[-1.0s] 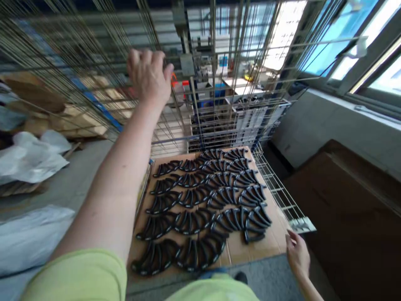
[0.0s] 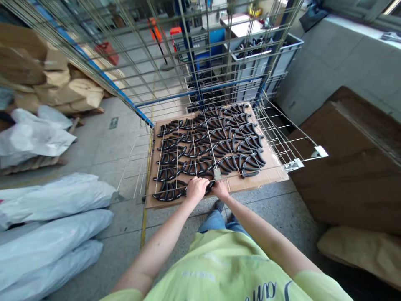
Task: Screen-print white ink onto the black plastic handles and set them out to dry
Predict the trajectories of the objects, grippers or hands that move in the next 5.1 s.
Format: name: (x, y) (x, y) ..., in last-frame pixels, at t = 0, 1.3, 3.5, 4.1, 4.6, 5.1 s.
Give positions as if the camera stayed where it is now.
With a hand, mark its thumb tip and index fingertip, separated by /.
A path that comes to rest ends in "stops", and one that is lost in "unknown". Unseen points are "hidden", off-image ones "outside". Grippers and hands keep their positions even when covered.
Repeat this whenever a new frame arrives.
wire rack shelf: (212, 150) (232, 121) hidden hidden hidden hidden
flattened cardboard box: (348, 163) (348, 163) hidden outside outside outside
right hand: (214, 189)/(211, 185) (378, 177)/(370, 174) unknown

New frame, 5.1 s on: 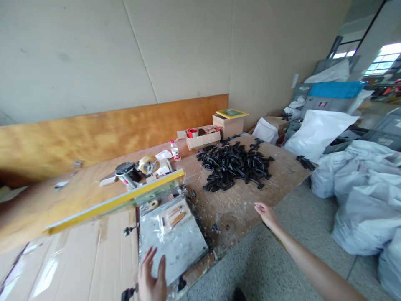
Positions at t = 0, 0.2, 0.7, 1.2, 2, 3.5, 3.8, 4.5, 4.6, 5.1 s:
flattened cardboard box: (69, 268) (69, 268) (69, 268) (69, 268) (69, 268) hidden outside outside stops
pile of black plastic handles: (235, 165) (235, 165) (235, 165) (235, 170) (229, 172) (213, 169) stops
yellow-edged printing screen: (119, 202) (119, 202) (119, 202) (119, 202) (119, 202) (119, 202) (119, 202) (145, 212) (154, 226) (163, 231)
small inky squeegee: hidden hidden hidden hidden hidden hidden hidden (137, 190) (137, 190) (150, 198)
left hand: (174, 246)/(169, 241) (204, 214)/(202, 210) (219, 151)/(217, 152) (228, 150)/(224, 150) (221, 158)/(219, 160) unknown
right hand: (256, 206)/(253, 205) (260, 191)/(258, 190) (273, 160)/(276, 161) (255, 153)/(255, 153) (237, 162)/(237, 158) (175, 210)/(170, 208) (173, 215)/(166, 221) (184, 187)/(182, 186) (178, 184)/(176, 180) (165, 199)/(165, 197)

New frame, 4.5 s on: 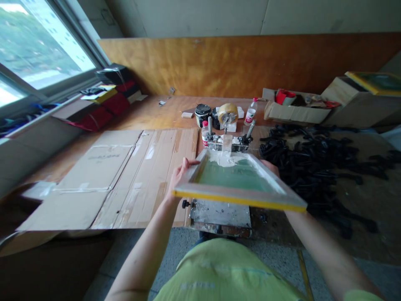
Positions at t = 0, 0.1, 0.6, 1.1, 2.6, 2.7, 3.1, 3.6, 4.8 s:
yellow-edged printing screen: (231, 177) (228, 190) (225, 191) (225, 191) (239, 155) (239, 155) (239, 155) (228, 191) (227, 190)
small inky squeegee: (227, 144) (227, 144) (230, 159) (223, 172) (234, 144) (234, 144) (234, 144) (234, 144) (227, 149)
left hand: (188, 161)/(199, 164) (195, 178)/(200, 178) (200, 191)/(198, 183) (201, 190)/(199, 183) unknown
right hand: (256, 163)/(253, 160) (252, 157)/(251, 151) (231, 161)/(231, 159) (231, 176)/(228, 178) (271, 174)/(268, 172) (271, 173)/(269, 170) (230, 178)/(229, 176) (251, 162)/(249, 154) (235, 150)/(233, 140)

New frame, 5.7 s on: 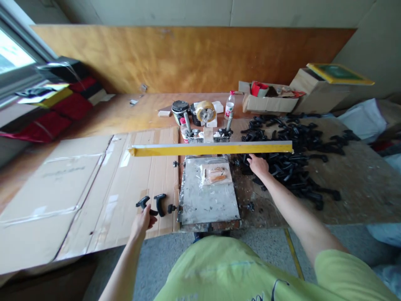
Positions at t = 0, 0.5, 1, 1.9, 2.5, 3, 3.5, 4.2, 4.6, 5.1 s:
yellow-edged printing screen: (211, 149) (211, 149) (212, 186) (212, 188) (226, 157) (217, 149) (217, 149) (216, 185) (213, 187) (213, 187)
small inky squeegee: (209, 134) (209, 134) (209, 134) (203, 178) (207, 138) (207, 138) (207, 138) (207, 138) (204, 160) (205, 178)
black plastic handle: hidden (215, 171) hidden hidden (215, 173) (184, 197) (144, 215) stops
left hand: (154, 203)/(159, 212) (155, 164)/(163, 166) (173, 177)/(181, 174) (186, 190)/(184, 184) (158, 154)/(173, 151) (181, 195)/(188, 198) (150, 209)/(150, 221) (170, 175)/(181, 175) (185, 190)/(184, 184) (185, 190)/(184, 185)
right hand: (247, 160)/(248, 159) (222, 172)/(216, 168) (236, 156)/(232, 152) (213, 176)/(209, 178) (232, 151)/(232, 150) (209, 189)/(207, 189) (247, 170)/(248, 170) (239, 159)/(235, 157) (208, 164)/(207, 162) (214, 177)/(210, 178)

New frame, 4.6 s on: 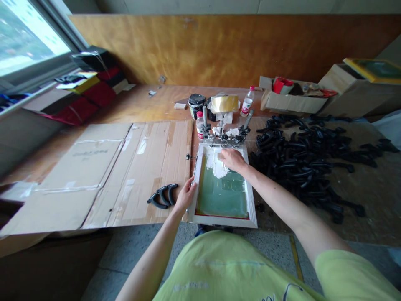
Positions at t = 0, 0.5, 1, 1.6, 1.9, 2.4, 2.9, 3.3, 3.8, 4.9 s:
yellow-edged printing screen: (223, 184) (223, 184) (230, 170) (224, 146) (224, 146) (224, 146) (228, 183) (223, 184) (224, 184) (229, 134)
small inky squeegee: (221, 156) (222, 174) (230, 133) (230, 133) (230, 133) (230, 133) (230, 133) (220, 152) (221, 167) hidden
black plastic handle: hidden hidden hidden (199, 196) (150, 210) stops
black plastic handle: hidden hidden hidden hidden hidden (233, 170) hidden hidden hidden (196, 187)
left hand: (197, 184)/(195, 178) (197, 183)/(195, 178) (174, 155)/(191, 156) (196, 194)/(202, 200) (153, 210)/(159, 216) (174, 167)/(177, 168) (186, 169)/(194, 167) (197, 185)/(194, 178) (196, 185)/(195, 179) (193, 186)/(200, 189)
right hand: (221, 161)/(220, 159) (227, 174)/(222, 175) (252, 135)/(253, 130) (214, 198)/(214, 197) (271, 164)/(273, 160) (239, 173)/(236, 169) (251, 158)/(247, 152) (224, 154)/(223, 153) (227, 167)/(223, 168) (204, 189)/(202, 188)

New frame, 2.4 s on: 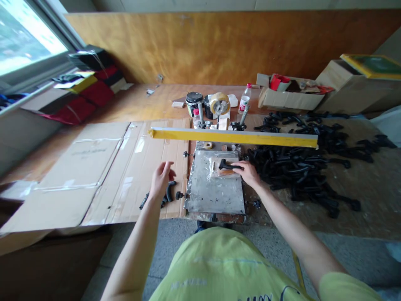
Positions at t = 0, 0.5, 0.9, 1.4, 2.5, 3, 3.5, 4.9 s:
yellow-edged printing screen: (233, 137) (224, 178) (220, 180) (221, 180) (225, 131) stops
small inky squeegee: (223, 124) (223, 124) (215, 147) (215, 162) hidden hidden hidden (210, 140)
black plastic handle: (170, 190) (170, 190) (170, 190) (170, 190) (170, 190) (170, 190) (158, 190) hidden
black plastic handle: (229, 166) hidden hidden hidden (192, 183) (135, 223) (143, 205) hidden
left hand: (170, 164)/(173, 165) (181, 164)/(190, 163) (193, 181)/(192, 175) (193, 181)/(192, 176) (189, 182)/(197, 185) (135, 217)/(144, 223) (146, 203)/(153, 210) unknown
right hand: (235, 169)/(232, 165) (247, 154)/(244, 148) (220, 151)/(219, 149) (223, 163)/(220, 165) (200, 185)/(199, 184) (152, 205)/(152, 208) (154, 194)/(151, 193) unknown

